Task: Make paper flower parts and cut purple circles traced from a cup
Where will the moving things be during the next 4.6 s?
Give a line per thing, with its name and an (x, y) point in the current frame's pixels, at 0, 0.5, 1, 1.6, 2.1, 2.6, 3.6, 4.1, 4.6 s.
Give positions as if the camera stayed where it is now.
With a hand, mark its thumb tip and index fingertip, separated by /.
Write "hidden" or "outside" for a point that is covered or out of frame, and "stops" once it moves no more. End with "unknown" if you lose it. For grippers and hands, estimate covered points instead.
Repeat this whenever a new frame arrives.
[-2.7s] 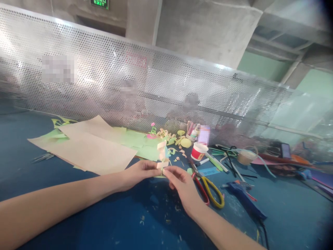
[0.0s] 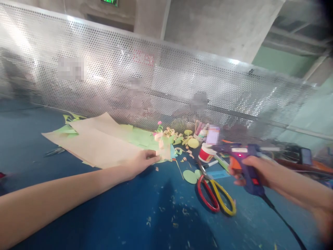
peach paper spiral on green stem and base: (161, 147) (163, 149) (164, 151) (165, 153) (165, 152) (165, 152) (173, 166) stops
blue hot glue gun: (245, 160) (192, 171) (189, 171) (190, 171) (205, 167) (247, 198) (242, 199) stops
left hand: (162, 158)/(160, 161) (162, 159)/(164, 161) (164, 162)/(164, 164) (164, 164)/(165, 166) (164, 163)/(166, 163) (164, 163)/(164, 164) (170, 178)/(171, 178) stops
right hand: (238, 157)/(232, 166) (185, 169)/(184, 185) (181, 172)/(185, 191) (182, 173)/(190, 195) (198, 168)/(204, 190) (236, 191)/(251, 197) (175, 176)/(174, 178) stops

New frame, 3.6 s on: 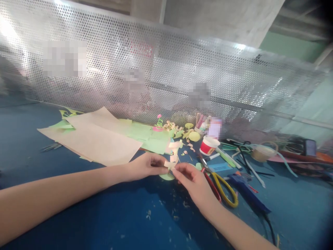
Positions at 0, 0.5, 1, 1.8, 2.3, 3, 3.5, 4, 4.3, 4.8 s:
peach paper spiral on green stem and base: (172, 159) (172, 160) (172, 161) (174, 161) (170, 168) (168, 164) (172, 168) (179, 166) (177, 160) (176, 158)
left hand: (169, 172)/(170, 171) (169, 173)/(169, 171) (169, 174)/(168, 172) (169, 168)/(171, 172) (169, 162)/(171, 165) (168, 167)/(167, 163) (171, 173)/(171, 166) (171, 177)/(171, 163) (170, 170)/(168, 158) (170, 168)/(167, 155)
right hand: (174, 169)/(173, 172) (173, 172)/(171, 173) (172, 172)/(171, 173) (173, 172)/(174, 173) (169, 178)/(170, 180) (181, 169)/(179, 165) (172, 176)/(172, 172) (175, 170)/(173, 173) (175, 170)/(171, 170) (177, 168)/(176, 165)

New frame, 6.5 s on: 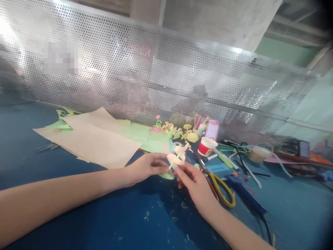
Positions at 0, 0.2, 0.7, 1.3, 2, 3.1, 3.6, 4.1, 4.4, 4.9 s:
peach paper spiral on green stem and base: (176, 160) (176, 159) (176, 159) (175, 159) (160, 174) (174, 167) (171, 155) (169, 151) (168, 150) (174, 151)
left hand: (170, 170)/(171, 161) (169, 169)/(170, 158) (169, 170)/(171, 156) (169, 169)/(168, 158) (164, 178)/(165, 164) (165, 171)/(165, 155) (166, 166)/(168, 156) (168, 164)/(169, 160) (168, 163)/(169, 161) (170, 165)/(171, 161)
right hand: (176, 168)/(173, 167) (176, 168)/(173, 166) (176, 168)/(174, 166) (176, 170)/(177, 169) (165, 171)/(164, 178) (169, 162)/(165, 159) (169, 163)/(170, 161) (170, 162)/(168, 160) (169, 161)/(168, 161) (171, 163)/(171, 163)

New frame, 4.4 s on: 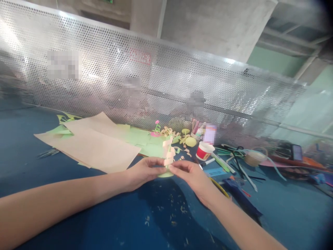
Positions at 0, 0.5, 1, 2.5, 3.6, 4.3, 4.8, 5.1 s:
peach paper spiral on green stem and base: (169, 156) (173, 157) (176, 156) (176, 154) (177, 154) (177, 153) (176, 153) (180, 153)
blue hot glue gun: (238, 194) (238, 194) (248, 193) (216, 182) (216, 185) (219, 185) (239, 196) (249, 201)
left hand: (168, 169)/(169, 166) (170, 170)/(171, 167) (173, 170)/(173, 166) (174, 169)/(172, 164) (174, 169)/(174, 164) (173, 169)/(173, 163) (172, 167)/(171, 162) (176, 170)/(176, 163)
right hand: (170, 166)/(168, 167) (172, 169)/(171, 169) (232, 182)/(240, 184) (219, 191)/(211, 209) (219, 193)/(220, 219) (219, 193)/(222, 221) unknown

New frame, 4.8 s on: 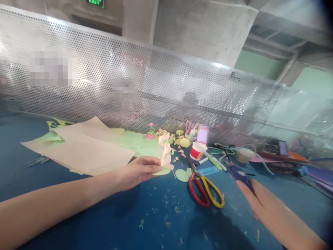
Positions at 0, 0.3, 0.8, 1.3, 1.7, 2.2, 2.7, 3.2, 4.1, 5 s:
peach paper spiral on green stem and base: (165, 155) (169, 155) (171, 160) (171, 160) (171, 165) (168, 166) (169, 171) (169, 199) (170, 188) (164, 178)
blue hot glue gun: (215, 189) (225, 194) (243, 202) stops
left hand: (162, 169)/(161, 164) (164, 171)/(165, 164) (167, 176)/(169, 163) (166, 178)/(169, 163) (166, 176)/(168, 166) (170, 180)/(170, 178) (170, 184)/(171, 182) (158, 186)/(169, 182) (160, 186)/(163, 185) (162, 163)/(166, 168)

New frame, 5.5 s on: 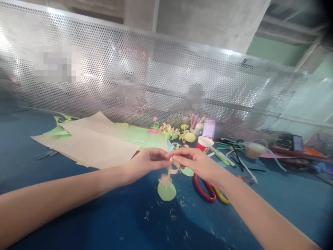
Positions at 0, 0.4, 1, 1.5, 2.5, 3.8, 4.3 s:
peach paper spiral on green stem and base: (170, 176) (170, 173) (163, 182) (159, 173) (164, 165) stops
blue hot glue gun: (260, 199) (260, 199) (260, 199) (260, 199) (260, 199) (260, 199) (253, 195)
small pink paper flower: hidden hidden hidden hidden (209, 149) (178, 176) (177, 183)
left hand: (172, 164)/(173, 161) (170, 160)/(172, 161) (166, 149)/(171, 157) (172, 161)/(166, 159) (168, 155)/(166, 150) stops
right hand: (173, 157)/(165, 156) (177, 154)/(170, 153) (173, 161)/(170, 158) (174, 153)/(171, 155) (213, 152)/(211, 153) (181, 178)/(178, 178) (247, 187)/(262, 196)

